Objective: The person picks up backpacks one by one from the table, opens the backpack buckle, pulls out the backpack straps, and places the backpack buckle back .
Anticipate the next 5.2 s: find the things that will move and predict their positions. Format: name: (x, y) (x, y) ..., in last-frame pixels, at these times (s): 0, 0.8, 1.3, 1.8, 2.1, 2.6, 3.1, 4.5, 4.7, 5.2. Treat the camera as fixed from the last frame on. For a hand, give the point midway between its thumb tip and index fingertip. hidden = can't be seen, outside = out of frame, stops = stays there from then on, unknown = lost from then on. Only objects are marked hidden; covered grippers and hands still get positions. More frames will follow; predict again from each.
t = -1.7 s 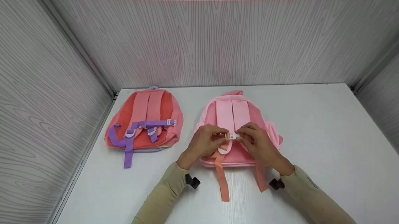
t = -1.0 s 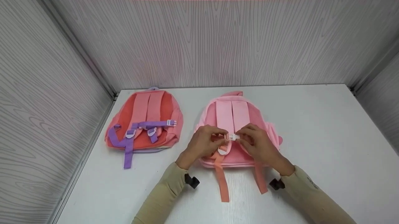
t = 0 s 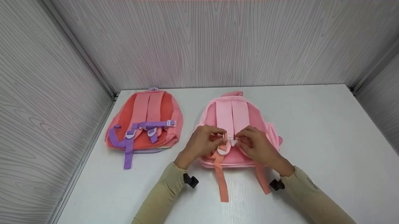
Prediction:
right hand: (233, 139) (227, 136) stops

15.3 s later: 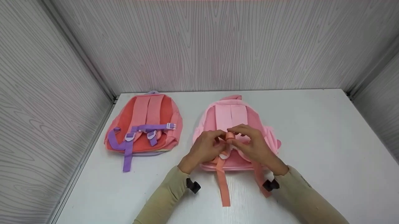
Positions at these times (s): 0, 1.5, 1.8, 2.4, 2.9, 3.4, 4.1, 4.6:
white plastic buckle: (227, 139) (227, 140) (227, 140) (227, 141) (227, 141) (227, 140) (231, 139) (235, 139)
orange chest strap: (230, 136) (230, 133) (233, 130) (237, 135) (243, 133) (246, 135) (247, 137) (248, 138)
left hand: (225, 138) (224, 139) (225, 139) (225, 139) (225, 139) (225, 138) (230, 138) (234, 137)
right hand: (224, 134) (230, 132) (231, 131) (238, 130) (247, 128) (254, 128) (262, 129) (263, 130)

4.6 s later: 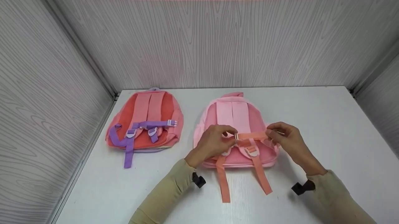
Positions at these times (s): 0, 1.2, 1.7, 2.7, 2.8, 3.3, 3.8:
white plastic buckle: (236, 136) (249, 137) (256, 138) (264, 138) (265, 138) (269, 138) (269, 141)
orange chest strap: (249, 136) (255, 136) (255, 138) (257, 139) (257, 139) (261, 139) (261, 141)
left hand: (235, 134) (248, 135) (253, 135) (261, 135) (262, 135) (266, 136) (265, 138)
right hand: (264, 127) (266, 131) (268, 132) stops

